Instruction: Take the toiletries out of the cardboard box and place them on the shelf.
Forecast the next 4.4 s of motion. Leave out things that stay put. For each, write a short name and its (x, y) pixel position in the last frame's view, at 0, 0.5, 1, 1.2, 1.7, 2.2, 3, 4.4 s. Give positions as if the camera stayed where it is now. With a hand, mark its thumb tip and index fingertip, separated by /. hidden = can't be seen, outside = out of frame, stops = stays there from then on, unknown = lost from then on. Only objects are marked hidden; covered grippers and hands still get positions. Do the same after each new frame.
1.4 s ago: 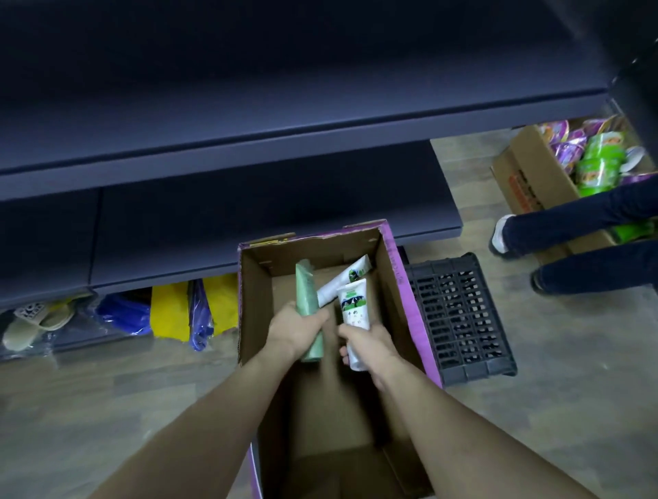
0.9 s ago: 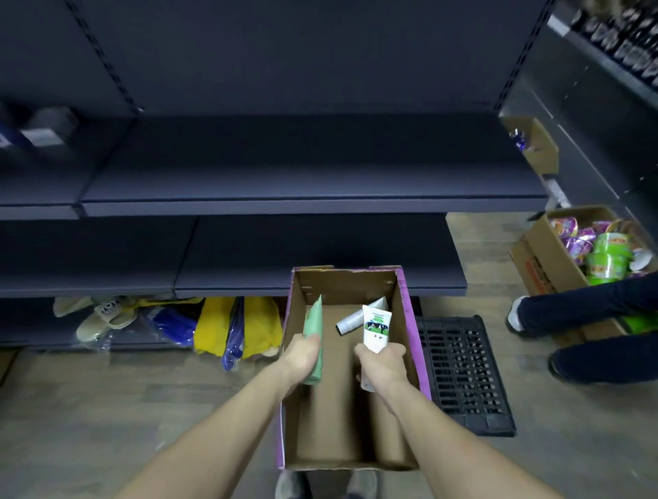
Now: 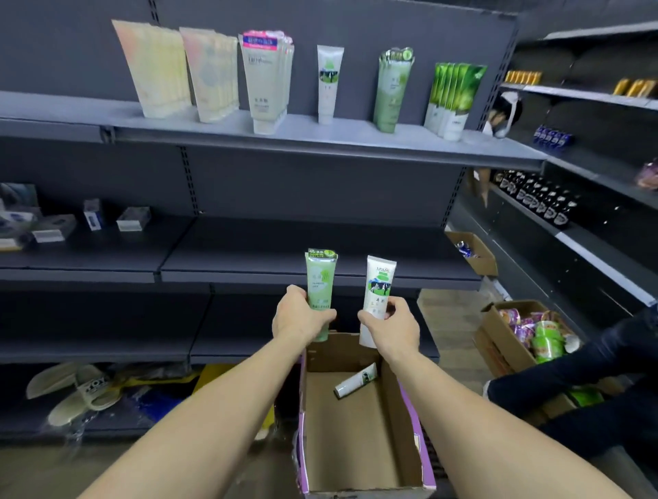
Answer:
light green tube: (320, 293) (334, 190) (338, 89) (329, 75) (321, 69) (320, 75) (349, 80) (400, 86)
white tube with green cow label: (376, 300) (391, 194) (402, 98) (381, 87) (341, 88) (337, 83) (326, 86) (326, 86)
left hand: (335, 311)/(308, 299) (346, 209)/(321, 196) (351, 116)/(328, 103) (341, 101)/(318, 87) (325, 92)/(308, 78) (324, 95)/(306, 83) (353, 101)/(335, 89) (408, 105)/(387, 101)
right hand: (362, 310)/(382, 301) (374, 207)/(394, 197) (383, 111)/(401, 106) (364, 101)/(383, 96) (328, 102)/(345, 98) (322, 104)/(336, 99) (363, 102)/(375, 104) (414, 117)/(422, 117)

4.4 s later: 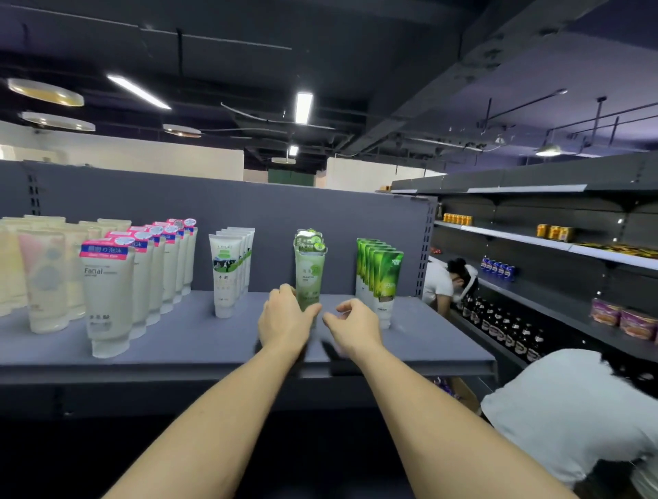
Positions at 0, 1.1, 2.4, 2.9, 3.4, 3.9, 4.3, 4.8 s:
white tube with green cow label: outside outside outside outside outside (275, 405) (241, 319) (214, 291)
left hand: (317, 301)/(294, 294) outside outside outside outside (226, 404)/(234, 406) (169, 364)/(178, 369) (176, 339)/(184, 337)
right hand: (327, 313)/(339, 311) outside outside outside outside (248, 416)/(287, 377) (212, 328)/(254, 314) (195, 305)/(227, 303)

